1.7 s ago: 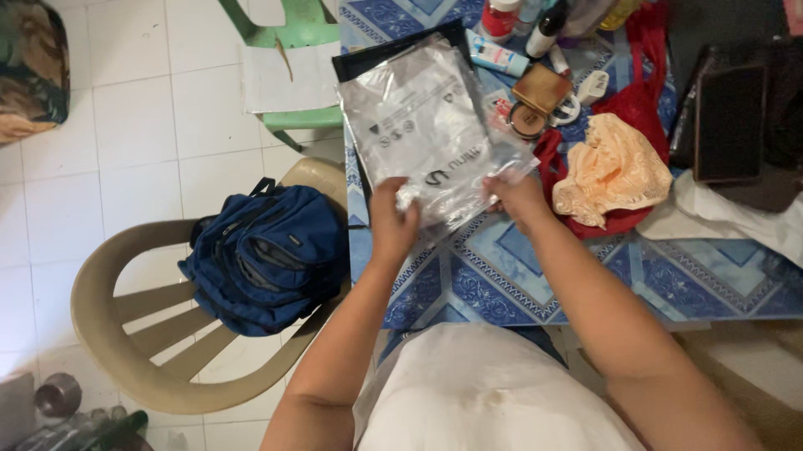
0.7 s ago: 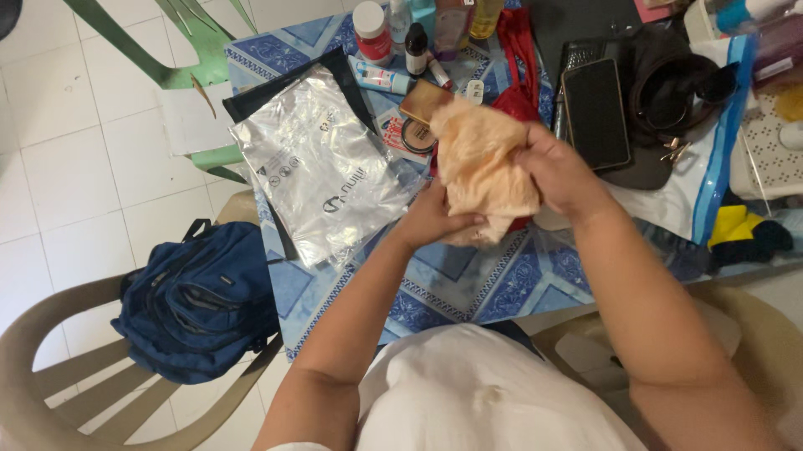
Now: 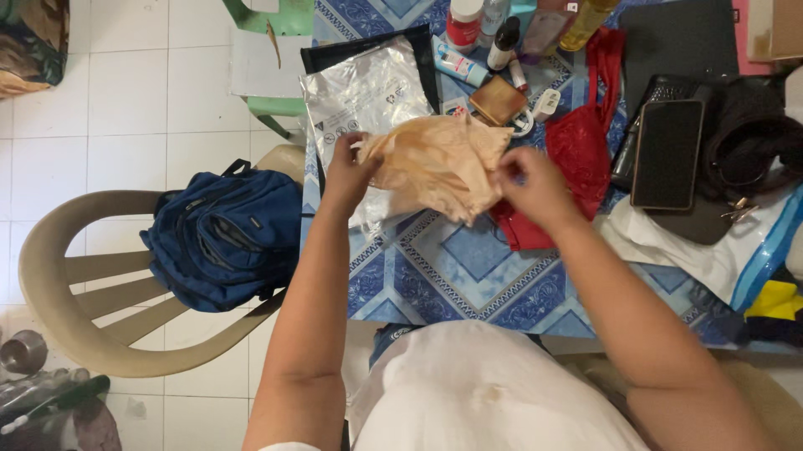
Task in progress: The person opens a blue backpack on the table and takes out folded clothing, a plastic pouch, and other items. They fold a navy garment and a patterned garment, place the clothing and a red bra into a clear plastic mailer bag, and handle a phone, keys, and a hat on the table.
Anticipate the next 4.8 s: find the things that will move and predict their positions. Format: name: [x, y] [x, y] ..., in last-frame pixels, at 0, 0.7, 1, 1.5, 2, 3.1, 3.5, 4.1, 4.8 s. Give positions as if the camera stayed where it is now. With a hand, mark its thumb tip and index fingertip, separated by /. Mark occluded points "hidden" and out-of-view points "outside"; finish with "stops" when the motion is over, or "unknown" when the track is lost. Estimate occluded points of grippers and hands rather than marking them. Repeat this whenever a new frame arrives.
peach lace underwear: [439, 163] [462, 144] [479, 147] [516, 154] [500, 155] [461, 169] [435, 192] [451, 171] [401, 91]
left hand: [379, 155]/[365, 138] [377, 126]/[394, 112] [464, 167]/[459, 106] [429, 157]/[454, 170] [378, 148]/[382, 142] [346, 93]/[364, 85] [421, 122]/[431, 115] [449, 95]/[472, 88] [355, 130]/[351, 107]
right hand: [494, 178]/[502, 162] [510, 162]/[544, 101] [501, 124]/[498, 107] [623, 91]/[614, 78] [634, 111]/[610, 103] [557, 137]/[544, 140] [408, 223]/[394, 216] [474, 123]/[475, 105] [469, 104]/[471, 77]

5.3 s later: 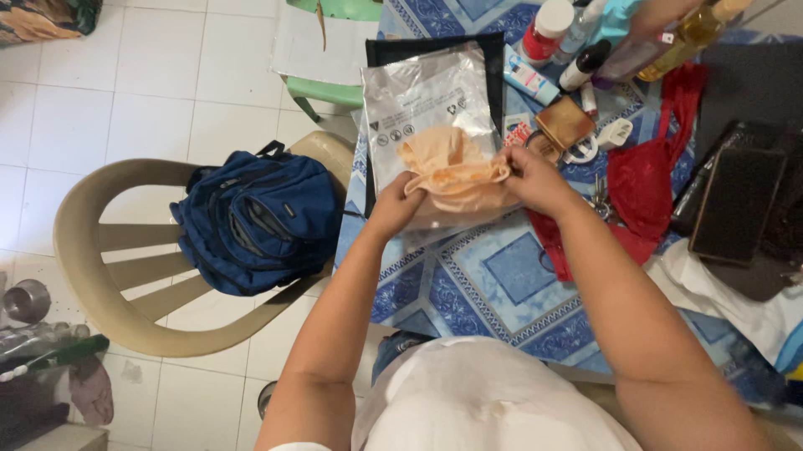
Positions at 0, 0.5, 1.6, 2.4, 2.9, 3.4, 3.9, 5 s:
peach lace underwear: [454, 173] [431, 144] [683, 231] [733, 236] [666, 206] [636, 216] [623, 199] [665, 173]
red lace bra: [634, 194] [634, 194] [634, 194] [639, 167] [609, 173] [597, 193] [625, 126] [570, 145]
left hand: [423, 191]/[420, 181] [436, 198]/[439, 156] [561, 258]/[574, 231] [628, 106]/[649, 110] [536, 157]/[552, 140] [613, 154]/[604, 140] [603, 121]/[614, 98] [539, 129]/[539, 74]
right hand: [499, 177]/[495, 160] [461, 188]/[456, 161] [692, 213]/[696, 203] [747, 228]/[713, 192] [632, 175]/[682, 137] [621, 188]/[643, 166] [642, 181]/[620, 148] [657, 171]/[656, 156]

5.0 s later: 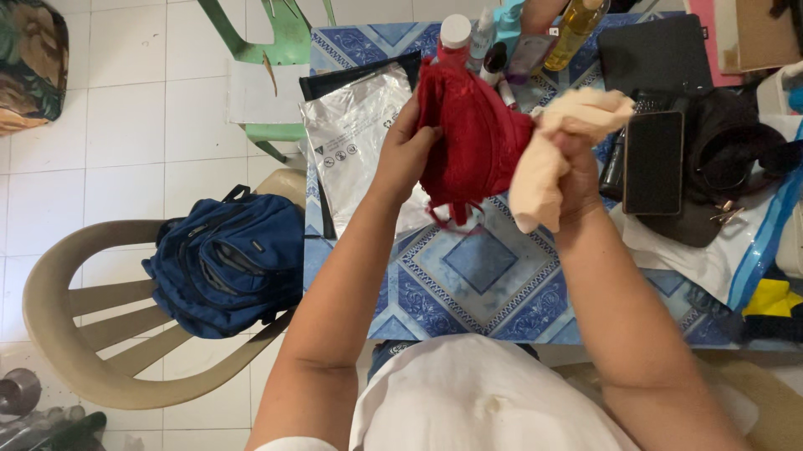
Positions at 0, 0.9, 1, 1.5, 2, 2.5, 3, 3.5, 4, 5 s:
clear printed plastic bag: [358, 153] [358, 153] [358, 153] [358, 153] [358, 153] [358, 153] [358, 153] [358, 153] [376, 156] [377, 152]
peach lace underwear: [558, 148] [520, 169] [532, 166] [530, 163] [538, 167] [511, 118] [495, 140] [540, 138] [522, 141] [399, 219]
red lace bra: [470, 138] [458, 121] [480, 124] [477, 140] [439, 130] [479, 159] [485, 202] [515, 193] [498, 196] [432, 253]
left hand: [440, 128]/[433, 82] [461, 142]/[444, 102] [464, 155]/[457, 111] [439, 136]/[445, 113] [448, 130]/[432, 115] [476, 153]/[453, 135] [471, 166]/[490, 174] [410, 224]/[405, 215] [400, 225]/[397, 224] [389, 201]/[391, 208]
right hand: [550, 147]/[548, 134] [527, 150]/[512, 139] [533, 149]/[518, 138] [527, 153]/[520, 143] [540, 145]/[526, 146] [494, 167]/[486, 145] [492, 195]/[483, 173] [523, 179]/[521, 163] [508, 178]/[502, 166] [416, 249]/[397, 202]

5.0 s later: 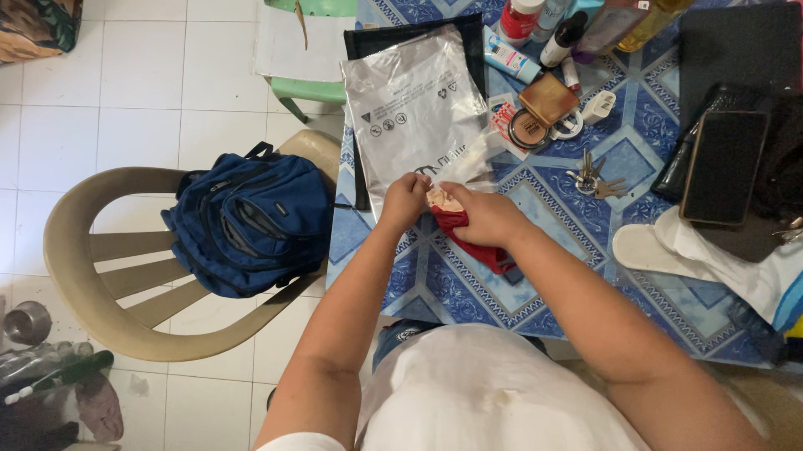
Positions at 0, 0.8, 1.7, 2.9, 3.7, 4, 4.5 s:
clear printed plastic bag: [423, 125] [422, 126] [446, 122] [473, 145] [439, 152] [484, 165] [503, 171]
peach lace underwear: [443, 199] [465, 206] [512, 141] [480, 96] [442, 113] [460, 109] [460, 109]
red lace bra: [474, 238] [479, 251] [482, 183] [448, 137] [437, 154] [453, 153] [453, 153]
left hand: [427, 179]/[427, 185] [389, 150]/[392, 152] [469, 189]/[483, 144] [498, 239]/[534, 190] [451, 194]/[443, 153] [454, 181]/[446, 143] [490, 203]/[495, 150]
right hand: [458, 233]/[442, 181] [468, 246]/[472, 191] [495, 187]/[488, 162] [461, 146]/[466, 121] [460, 187]/[464, 139] [554, 189]/[566, 171] [553, 172]/[560, 169]

